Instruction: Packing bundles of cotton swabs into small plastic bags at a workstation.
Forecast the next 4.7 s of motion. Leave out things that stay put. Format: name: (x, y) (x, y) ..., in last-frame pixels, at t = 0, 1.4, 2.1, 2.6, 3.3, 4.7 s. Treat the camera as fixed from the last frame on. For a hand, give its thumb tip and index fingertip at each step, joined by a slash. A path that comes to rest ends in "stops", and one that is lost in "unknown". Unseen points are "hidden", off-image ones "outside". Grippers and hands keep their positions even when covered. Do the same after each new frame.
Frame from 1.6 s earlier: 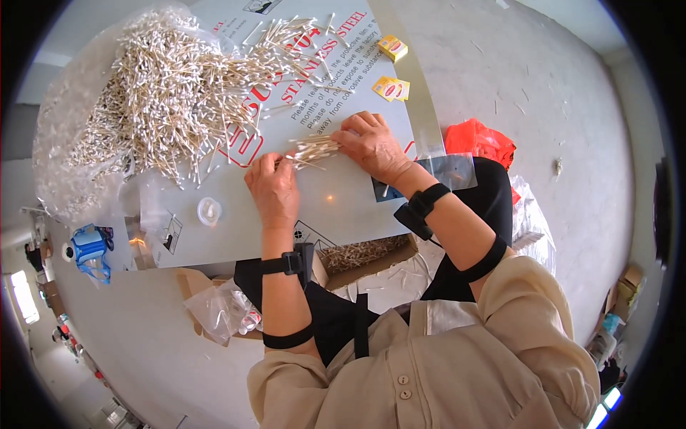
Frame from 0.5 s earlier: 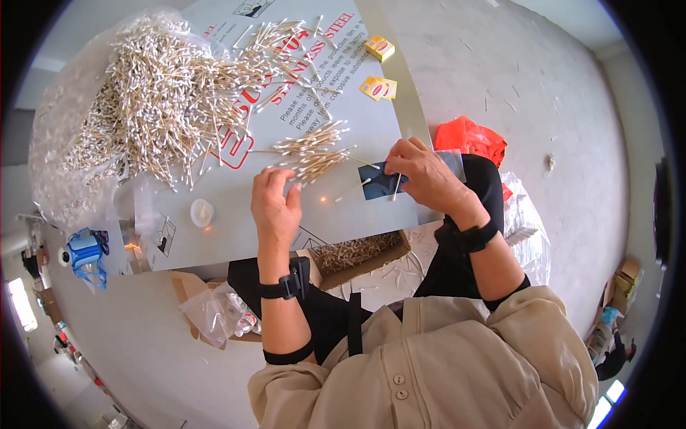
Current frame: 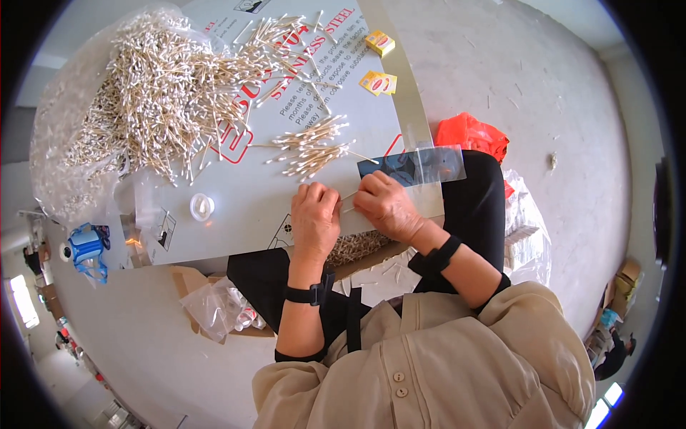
bundle of cotton swabs: (314, 156) (331, 161) (330, 166) (339, 181) (343, 190) (349, 191)
left hand: (337, 205)/(335, 199) (310, 174)/(309, 168) (335, 232)/(329, 229) (310, 193)/(309, 188) (319, 190)/(321, 185) (326, 167)/(325, 161)
right hand: (362, 205)/(365, 202) (354, 186)/(359, 180) (367, 190)/(364, 173) (361, 201)/(358, 190) (360, 206)/(363, 190) (366, 183)/(371, 172)

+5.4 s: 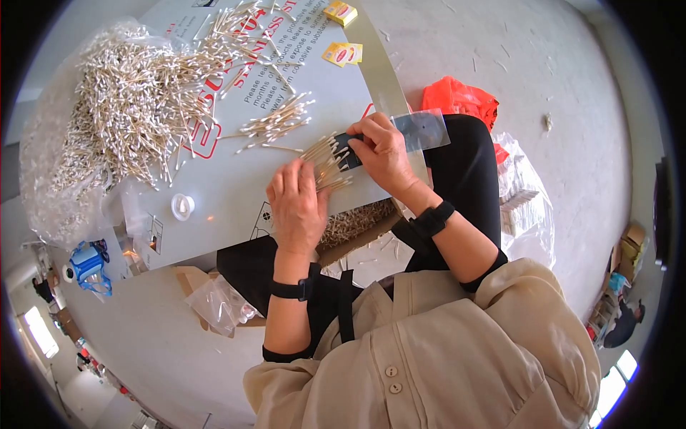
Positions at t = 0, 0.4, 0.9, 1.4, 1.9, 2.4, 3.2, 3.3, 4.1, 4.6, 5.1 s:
left hand: (316, 182)/(309, 166) (314, 175)/(309, 174) (292, 153)/(290, 153) (281, 153)/(282, 148) (271, 151)/(273, 149) (301, 153)/(299, 142) (304, 149)/(292, 128) (309, 148)/(301, 127) (316, 154)/(313, 149) (306, 148)/(304, 145) (300, 155)/(286, 136)
right hand: (354, 141)/(351, 133) (351, 149)/(350, 140) (352, 150)/(350, 141) (348, 145)/(342, 135) (327, 140)/(328, 141) (345, 134)/(342, 126) (341, 125)/(346, 111) (340, 116)/(347, 105) (342, 144)/(347, 141) (342, 117)/(352, 118) (361, 122)/(355, 112)

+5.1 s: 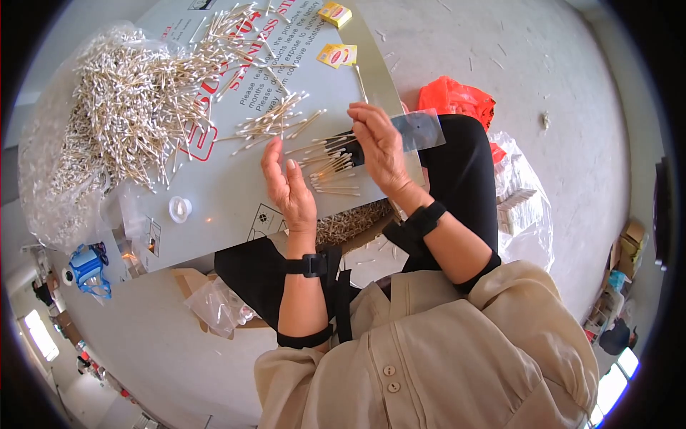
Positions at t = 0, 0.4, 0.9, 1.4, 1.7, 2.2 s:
left hand: (296, 156)/(282, 138) (305, 161)/(286, 139) (343, 176)/(317, 139) (351, 173)/(320, 132) (348, 170)/(313, 134) (292, 157)/(280, 131)
right hand: (356, 123)/(351, 113) (336, 131)/(326, 121) (358, 130)/(349, 125) (359, 140)/(351, 129) (357, 141)/(350, 127) (348, 141)/(342, 122)

